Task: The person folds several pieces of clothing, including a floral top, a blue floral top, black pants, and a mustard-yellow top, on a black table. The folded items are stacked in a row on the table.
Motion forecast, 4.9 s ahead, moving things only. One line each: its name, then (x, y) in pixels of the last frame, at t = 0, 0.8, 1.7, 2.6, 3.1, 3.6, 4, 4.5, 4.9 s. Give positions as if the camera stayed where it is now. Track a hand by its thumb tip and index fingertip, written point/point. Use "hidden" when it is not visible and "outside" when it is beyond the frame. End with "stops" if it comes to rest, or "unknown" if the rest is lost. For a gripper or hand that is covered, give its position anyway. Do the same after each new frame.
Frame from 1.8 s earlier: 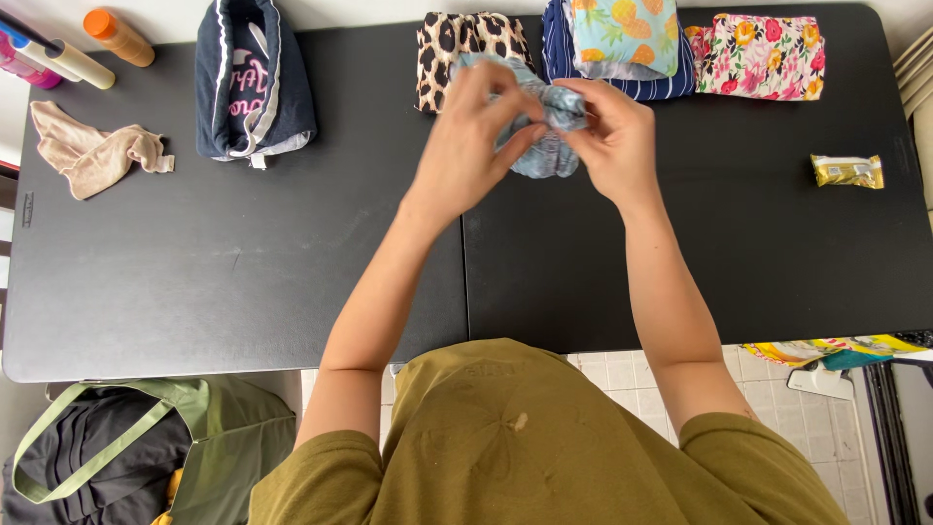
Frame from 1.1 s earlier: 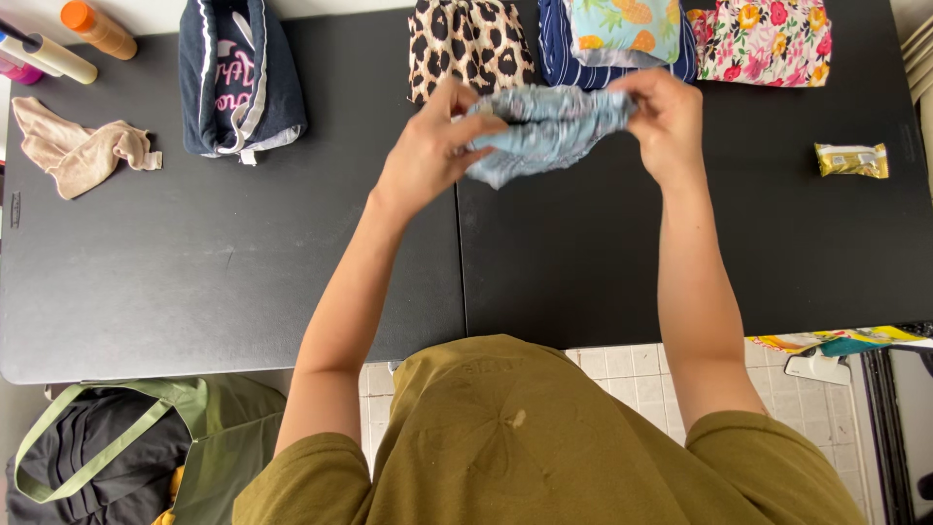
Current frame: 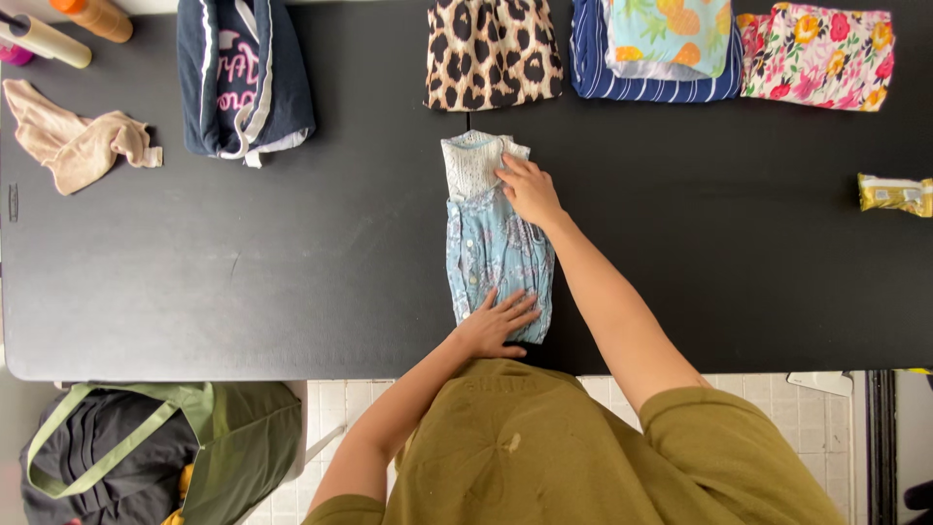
blue floral top: (497, 245) (507, 252) (496, 238) (522, 238) (523, 242) outside outside outside outside
left hand: (524, 353)/(537, 308) (467, 253)/(456, 281) (457, 219)/(436, 204) (493, 221)/(467, 201) (486, 208)/(472, 204) outside outside (608, 27)/outside (368, 214)/(361, 194)
right hand: (507, 189)/(498, 170) (557, 253)/(552, 259) (556, 240)/(570, 230) (561, 204)/(587, 185) (565, 190)/(569, 196) outside outside (614, 4)/outside (365, 195)/(355, 188)

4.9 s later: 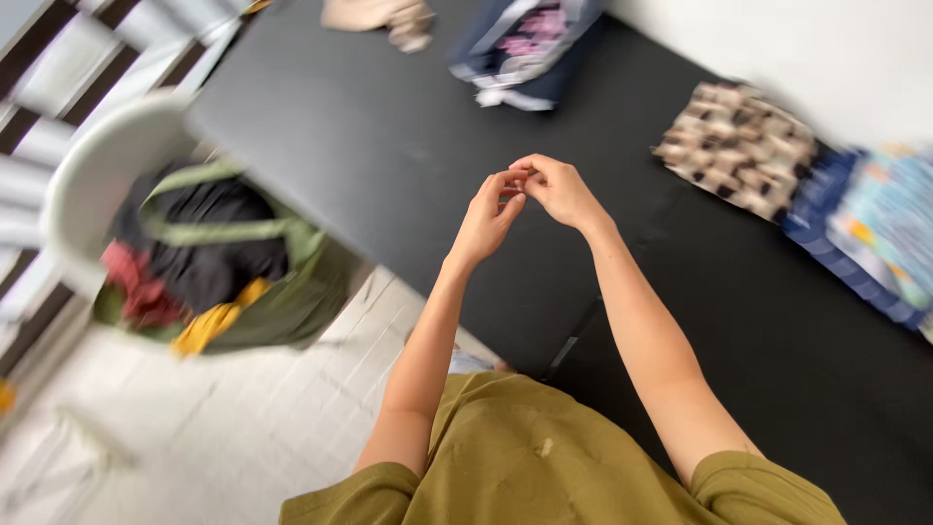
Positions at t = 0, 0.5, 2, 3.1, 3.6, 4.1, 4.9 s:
black pants: (211, 241) (211, 241) (377, 243) (651, 355) (621, 327) (567, 324) (421, 424)
left hand: (522, 194)/(525, 175) (287, 336)/(277, 333) (175, 270)/(150, 257) (544, 415)/(580, 343) (598, 224)/(583, 224) (530, 284)/(545, 233) (301, 406)/(292, 413)
right hand: (523, 178)/(516, 168) (323, 339)/(322, 329) (412, 232)/(392, 210) (814, 360)/(776, 294) (842, 343)/(835, 315) (732, 356)/(767, 332) (531, 507)/(535, 495)

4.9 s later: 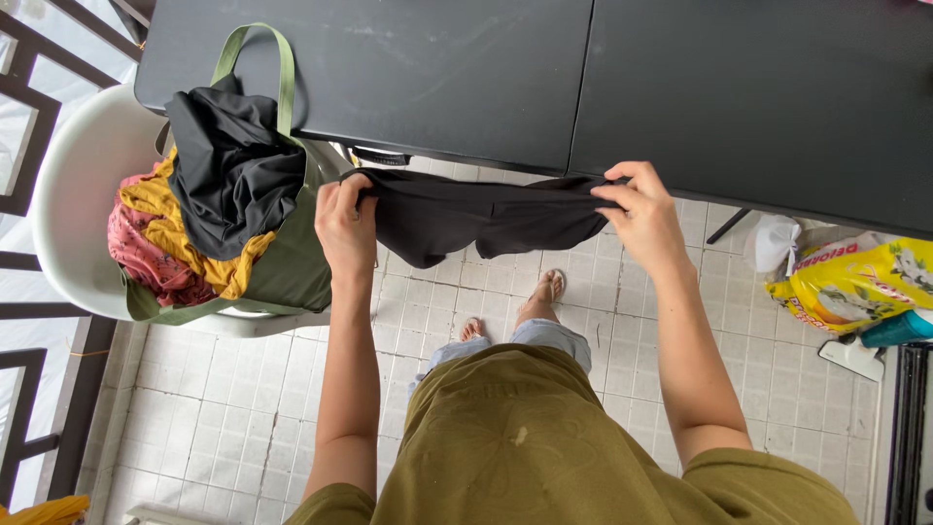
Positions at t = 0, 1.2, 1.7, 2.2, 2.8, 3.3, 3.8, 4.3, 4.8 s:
black pants: (478, 216) (471, 246) (523, 321) (521, 300) (493, 261) (486, 238) (560, 222) (664, 223) (780, 169)
left hand: (373, 191)/(368, 179) (437, 178)/(437, 179) (504, 286)/(548, 258) (530, 280)/(524, 265) (522, 232)/(495, 202) (558, 212)/(535, 179) (627, 192)/(621, 148) (782, 205)/(785, 166) (739, 29)/(713, 35)
right hand: (595, 209)/(592, 188) (518, 285)/(510, 285) (549, 301)/(532, 296) (549, 251)/(547, 247) (514, 219)/(524, 200) (501, 236)/(505, 215) (532, 260)/(545, 245) (639, 269)/(643, 266) (931, 212)/(915, 217)

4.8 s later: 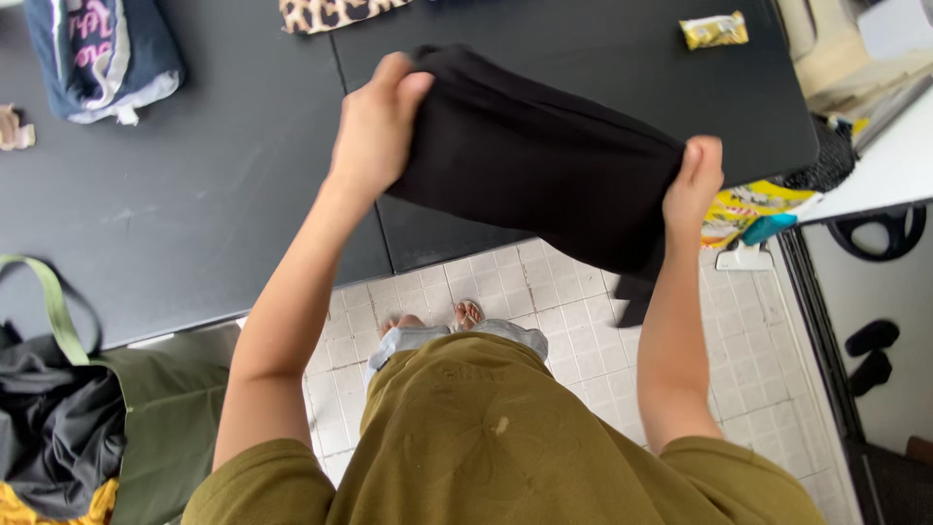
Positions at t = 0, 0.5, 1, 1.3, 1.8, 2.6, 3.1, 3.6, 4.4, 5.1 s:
black pants: (547, 168) (463, 176) (435, 168) (440, 186) (411, 186) (400, 182) (420, 186) (418, 192) (425, 182) (419, 205)
left hand: (419, 79)/(405, 86) (232, 218)/(233, 228) (352, 176)/(342, 157) (523, 158)/(519, 145) (524, 101)/(531, 110) (443, 91)/(460, 78) (546, 181)/(544, 181) (565, 156)/(543, 147) (583, 82)/(595, 56) (509, 191)/(502, 161)
right hand: (693, 144)/(687, 149) (395, 152)/(392, 140) (497, 173)/(496, 163) (598, 201)/(609, 183) (593, 171)/(600, 170) (609, 153)/(612, 121) (655, 124)/(656, 127) (551, 164)/(550, 163) (630, 106)/(635, 93) (619, 137)/(637, 129)

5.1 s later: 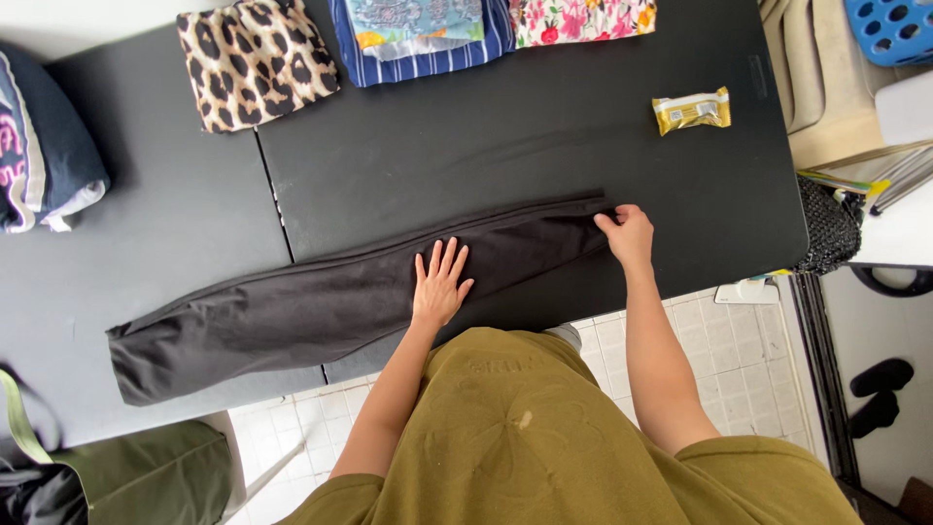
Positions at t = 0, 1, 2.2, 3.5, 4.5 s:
black pants: (372, 296) (348, 320) (263, 323) (329, 297) (337, 289)
left hand: (471, 281)/(464, 247) (426, 290)/(431, 278) (185, 350)/(149, 343) (333, 334)/(321, 293) (329, 247)/(323, 238)
right hand: (597, 219)/(619, 209) (578, 221)/(576, 203) (288, 325)/(275, 295) (402, 281)/(381, 282) (388, 256)/(394, 235)

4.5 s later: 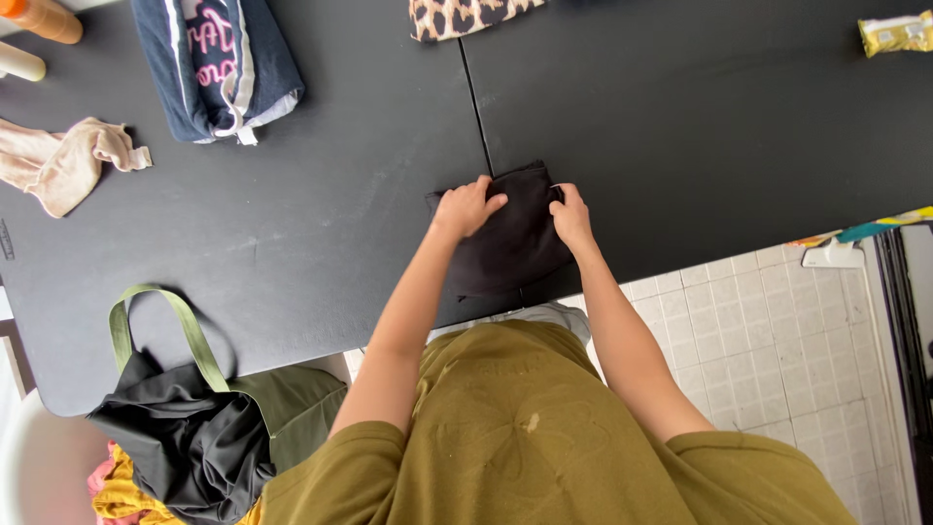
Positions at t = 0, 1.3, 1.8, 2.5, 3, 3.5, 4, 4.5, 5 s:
black pants: (503, 236) outside (395, 35) stops
black satin garment: (187, 442) (187, 442) (187, 442) (187, 442) (279, 407) (379, 306) (604, 386) (760, 373) (612, 387)
left hand: (502, 192)/(487, 182) outside (411, 112)/(394, 85) (301, 474)/(297, 470) (296, 487)/(320, 441) (406, 417)/(392, 366) (549, 424)/(505, 379) (613, 371)/(603, 361) (628, 393)/(645, 374)
right hand: (553, 206)/(554, 185) outside (423, 41)/(430, 10) (318, 437)/(309, 430) (307, 408)/(303, 419) (419, 309)/(403, 295) (618, 347)/(604, 315) (741, 370)/(727, 336) (735, 490)/(747, 420)

